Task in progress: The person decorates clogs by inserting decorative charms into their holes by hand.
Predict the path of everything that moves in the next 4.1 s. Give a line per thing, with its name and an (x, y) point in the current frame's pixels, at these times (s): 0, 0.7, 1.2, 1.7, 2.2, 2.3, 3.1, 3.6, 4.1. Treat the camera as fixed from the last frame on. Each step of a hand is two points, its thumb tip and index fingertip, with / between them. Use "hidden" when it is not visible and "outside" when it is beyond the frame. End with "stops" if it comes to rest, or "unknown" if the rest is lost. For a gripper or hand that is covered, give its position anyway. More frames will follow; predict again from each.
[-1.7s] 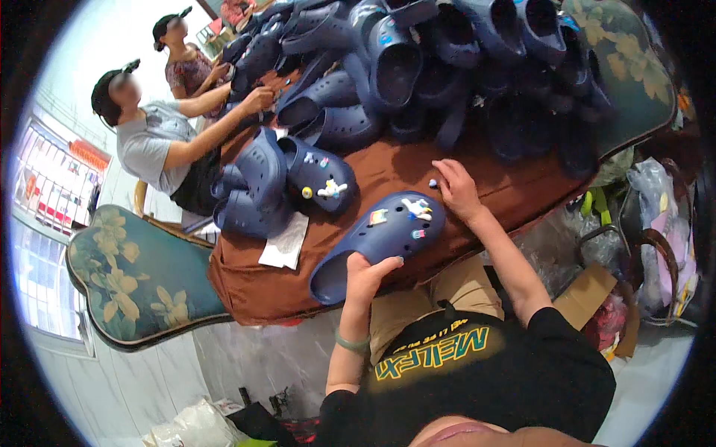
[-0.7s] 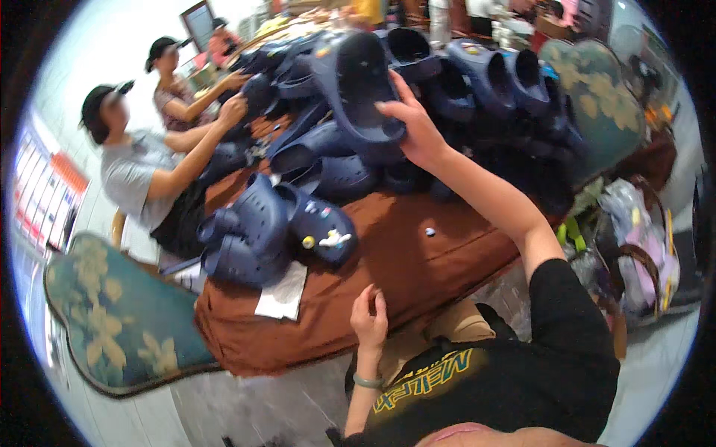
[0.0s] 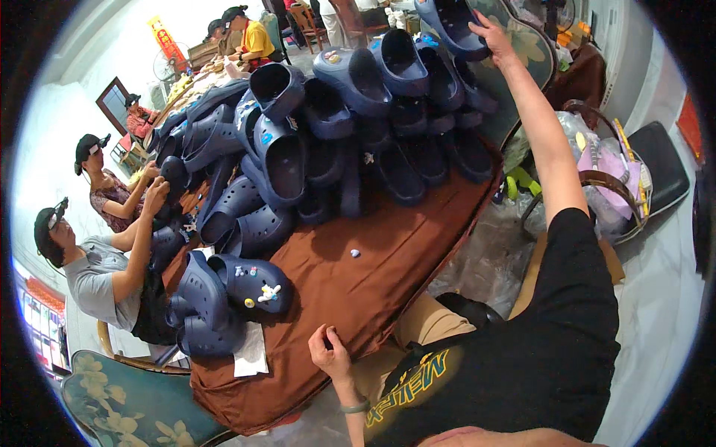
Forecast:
navy clog with colorful charms: (453, 25) (464, 48) (463, 63) stops
navy clog: (205, 293) (205, 293) (205, 293) (205, 293) (205, 293) (210, 300) (322, 344) (326, 323) (345, 327)
small lavender heart charm: (355, 254) (355, 254) (355, 254) hidden hidden hidden (364, 247) (360, 252) (343, 279)
left hand: (330, 331)/(325, 327) (326, 330)/(322, 327) (333, 327)/(328, 324) (275, 323)/(272, 317) (191, 271)/(176, 261) (192, 278)/(178, 279) (293, 353)/(302, 349) (320, 319)/(325, 307) (343, 321)/(348, 311)
right hand: (468, 23)/(471, 10) (484, 67)/(491, 46) (463, 126)/(464, 105) (361, 272)/(345, 251) (355, 265)/(346, 256) (352, 269)/(344, 260) (363, 250)/(361, 242) (363, 252)/(362, 245) (350, 279)/(345, 272)

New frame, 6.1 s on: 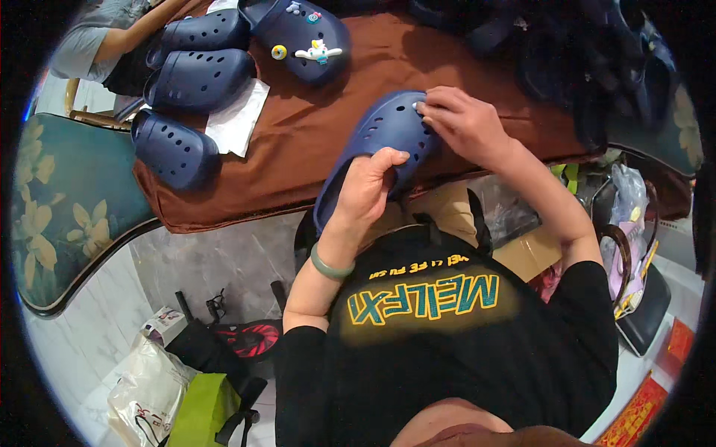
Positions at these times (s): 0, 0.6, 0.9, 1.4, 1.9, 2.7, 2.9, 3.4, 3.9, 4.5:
navy clog: (376, 154) (385, 152) (386, 148) (383, 134) stops
navy clog: (300, 36) (300, 36) (300, 36) (297, 28) (285, 19) (326, 62) (327, 63) (325, 67) (312, 67) (313, 69)
small lavender heart charm: (418, 106) (423, 105) (425, 104) hidden hidden hidden (434, 85) stops
teal and pink charm: (313, 17) (313, 17) (313, 17) (313, 17) (313, 17) (313, 17) (313, 17) (339, 26) (336, 29) hidden
left hand: (402, 153)/(407, 137) (407, 165)/(411, 143) (409, 160)/(412, 140) (413, 146)/(400, 137) (310, 19)/(276, 15) (347, 37)/(347, 43) (347, 35)/(349, 40) (331, 47)/(330, 42) (331, 52)/(334, 42) (309, 35)/(322, 43)
right hand: (430, 121)/(425, 108) (419, 116)/(414, 90) (429, 94)/(413, 86) (335, 65)/(339, 29) (317, 57)/(327, 38) (358, 29)/(370, 31) (363, 29)/(372, 32) (354, 39)/(349, 24) (337, 37)/(343, 27) (339, 32)/(352, 30)

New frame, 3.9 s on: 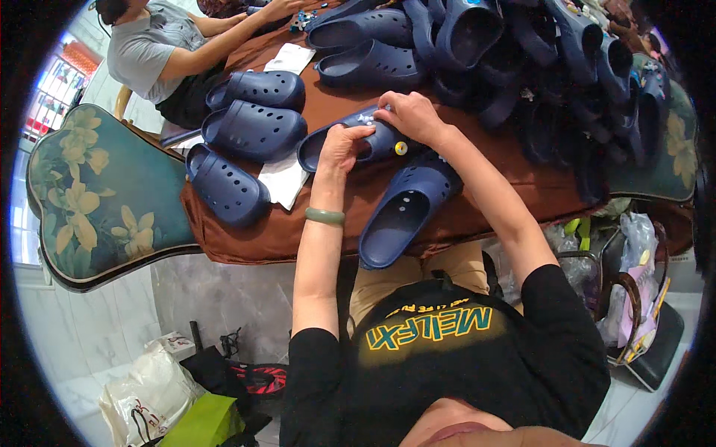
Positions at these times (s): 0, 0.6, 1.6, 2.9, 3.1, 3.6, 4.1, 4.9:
navy clog: (356, 139) (356, 140) (362, 144) (364, 132) (363, 128) (360, 131) (371, 128) (367, 111)
round yellow charm: (401, 148) (401, 148) (401, 148) (401, 148) (401, 148) (436, 133) (459, 124) (463, 130)
left hand: (371, 126)/(373, 117) (354, 109)/(363, 117) (349, 112)/(366, 119) (345, 102)/(354, 112) (341, 98)/(346, 106) (358, 96)/(354, 112) (352, 95)/(344, 104) (377, 165)/(370, 185)
right hand: (376, 114)/(381, 104) (378, 109)/(388, 108) (369, 125)/(361, 113) (399, 80)/(392, 89) (402, 106)/(406, 110) (388, 128)/(397, 120) (453, 119)/(447, 121) (448, 142)/(447, 131)

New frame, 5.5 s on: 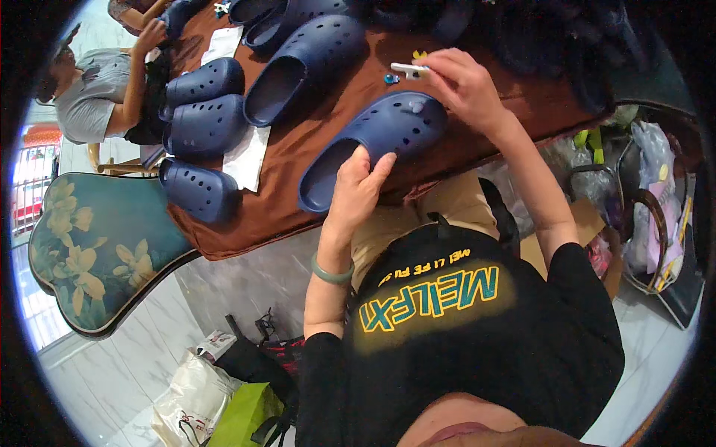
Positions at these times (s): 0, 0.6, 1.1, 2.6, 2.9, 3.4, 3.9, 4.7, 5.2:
navy clog: (374, 145) (371, 156) (377, 154) (382, 150) (382, 147) (380, 154) (359, 136) (347, 140) (348, 140)
white long-eared character charm: (409, 69) (377, 123) (376, 117) (392, 124) (393, 123) (395, 131) (342, 108) stops
round yellow charm: (420, 55) (420, 55) (420, 55) (420, 55) (420, 55) (420, 55) (407, 78) (384, 126) (381, 127)
left hand: (392, 155)/(392, 141) (406, 166)/(391, 171) (398, 159)/(384, 162) (396, 166)/(398, 144) (397, 163)/(397, 138) (396, 175)/(393, 131) (340, 124)/(353, 117) (362, 135)/(365, 114) (364, 143)/(369, 124)
right hand: (424, 76)/(419, 66) (401, 126)/(387, 118) (394, 120)/(380, 112) (403, 131)/(377, 111) (402, 132)/(377, 106) (396, 134)/(377, 104) (415, 63)/(415, 53) (392, 127)/(384, 116) (389, 127)/(386, 118)

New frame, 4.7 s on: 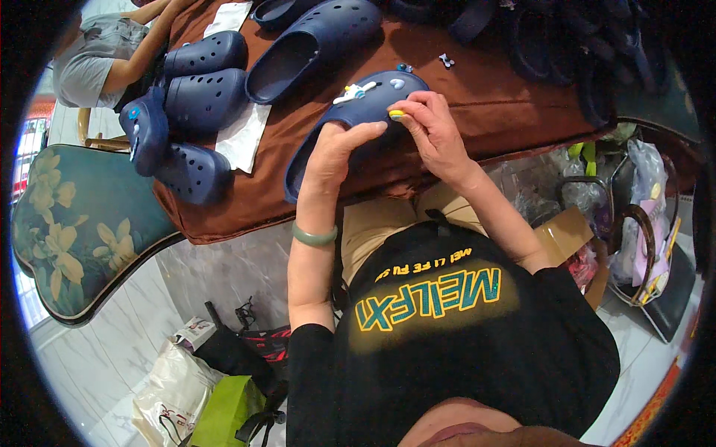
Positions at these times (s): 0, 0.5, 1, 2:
right hand: (405, 115)/(398, 104) (400, 116)/(399, 106) (397, 122)/(403, 119) (424, 95)/(426, 87)

